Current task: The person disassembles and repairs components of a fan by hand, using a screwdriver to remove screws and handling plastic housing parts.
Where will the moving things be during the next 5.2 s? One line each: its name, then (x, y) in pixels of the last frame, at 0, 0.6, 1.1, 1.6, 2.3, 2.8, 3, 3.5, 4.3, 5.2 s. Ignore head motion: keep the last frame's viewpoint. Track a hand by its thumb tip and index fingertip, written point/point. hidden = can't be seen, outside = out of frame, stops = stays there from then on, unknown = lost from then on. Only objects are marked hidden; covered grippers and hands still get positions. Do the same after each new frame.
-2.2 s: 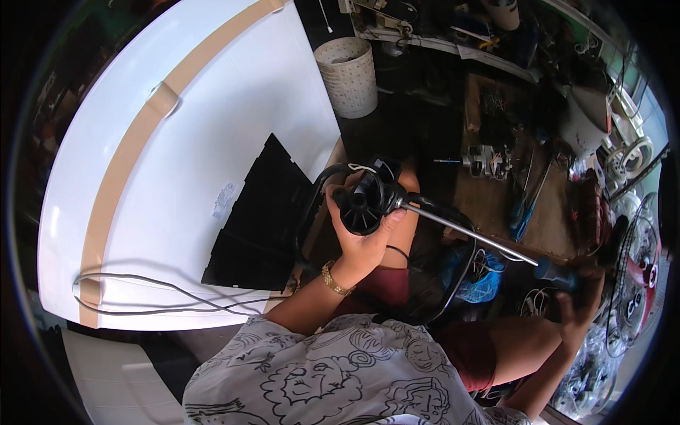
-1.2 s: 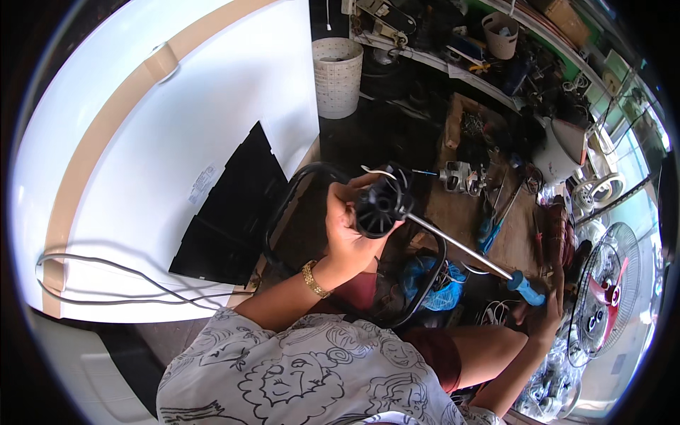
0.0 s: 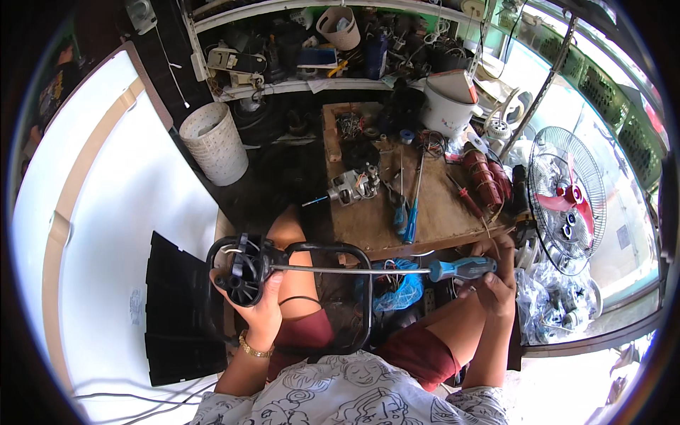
black fan stand with tubular base: (263, 278) (264, 279) (261, 279) (247, 287) (250, 291) (270, 284) (272, 286) (272, 282) (269, 289) (246, 242)
long blue-handled screwdriver: (393, 271) (403, 263) (394, 266) (387, 278) (403, 289) (389, 300) (385, 304) (383, 306) (376, 329) (431, 198)
black power cord with exposed wire ends: (232, 251) (246, 242) (239, 245) (213, 248) (225, 251) (227, 249) (230, 250) (225, 254) (220, 266) (205, 145)
left hand: (272, 273)/(229, 253) (287, 272)/(246, 254) (285, 275)/(242, 258) (265, 275)/(227, 238) (270, 279)/(247, 240) (277, 282)/(252, 239) (281, 282)/(255, 237) (276, 286)/(252, 237) (268, 297)/(246, 248) (192, 190)/(238, 164)
right hand: (498, 252)/(485, 235) (503, 258)/(497, 230) (484, 256)/(481, 227) (484, 269)/(483, 248) (463, 314)/(481, 273) (450, 326)/(459, 303) (453, 314)/(463, 295) (458, 318)/(455, 300) (453, 349)/(439, 332) (431, 232)/(438, 219)

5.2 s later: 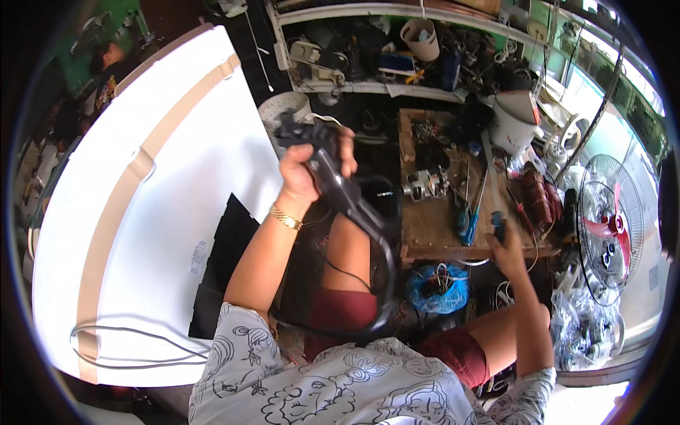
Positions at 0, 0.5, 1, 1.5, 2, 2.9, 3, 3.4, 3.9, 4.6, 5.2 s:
black fan stand with tubular base: (345, 207) (355, 269) (348, 285) (353, 308) (342, 301) (390, 258) (397, 250) (403, 249) (383, 252) (394, 313) (391, 278)
long blue-handled screwdriver: (495, 207) (465, 192) (441, 197) stops
black power cord with exposed wire ends: (324, 118) (382, 248) hidden hidden hidden hidden hidden hidden hidden (436, 284) (424, 246)
left hand: (309, 152)/(348, 140) (336, 245)/(380, 235) (370, 325)/(392, 282) (388, 325)/(378, 283) (380, 299)/(360, 275) (441, 332)/(451, 320) (440, 336)/(448, 325) (426, 351)/(429, 345) (421, 334)/(435, 318) (385, 314)/(418, 314) (396, 266)/(421, 258)
right hand: (491, 237)/(498, 227) (463, 204)/(477, 193) (335, 306)/(358, 289) (321, 273)/(339, 272) (287, 259)/(311, 255) (405, 346)/(414, 329) (412, 349)/(411, 333) (411, 338)/(413, 327) (379, 301)/(401, 293) (409, 292)/(414, 267) (405, 252)/(418, 247)

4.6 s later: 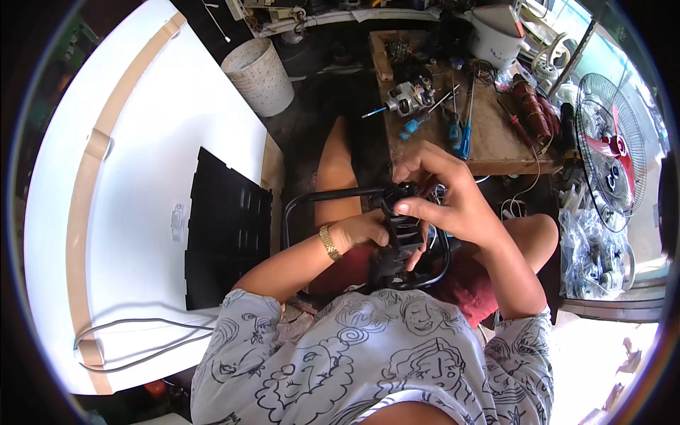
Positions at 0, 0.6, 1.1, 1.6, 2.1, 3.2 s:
black fan stand with tubular base: (391, 236) (383, 198) (382, 189) (389, 194) (380, 190) (383, 177)
black power cord with exposed wire ends: (433, 194) (414, 157) (418, 134) (401, 109) (345, 151) (362, 136)
left hand: (380, 238)/(419, 236) (385, 183)/(413, 174) (381, 152)/(408, 164) (391, 179)/(410, 184) (369, 169)/(392, 186) (374, 162)/(382, 175)
right hand: (403, 207)/(405, 177) (393, 166)/(407, 159) (427, 108)/(424, 128) (393, 53)/(423, 83) (330, 106)/(338, 112) (417, 75)/(431, 73)

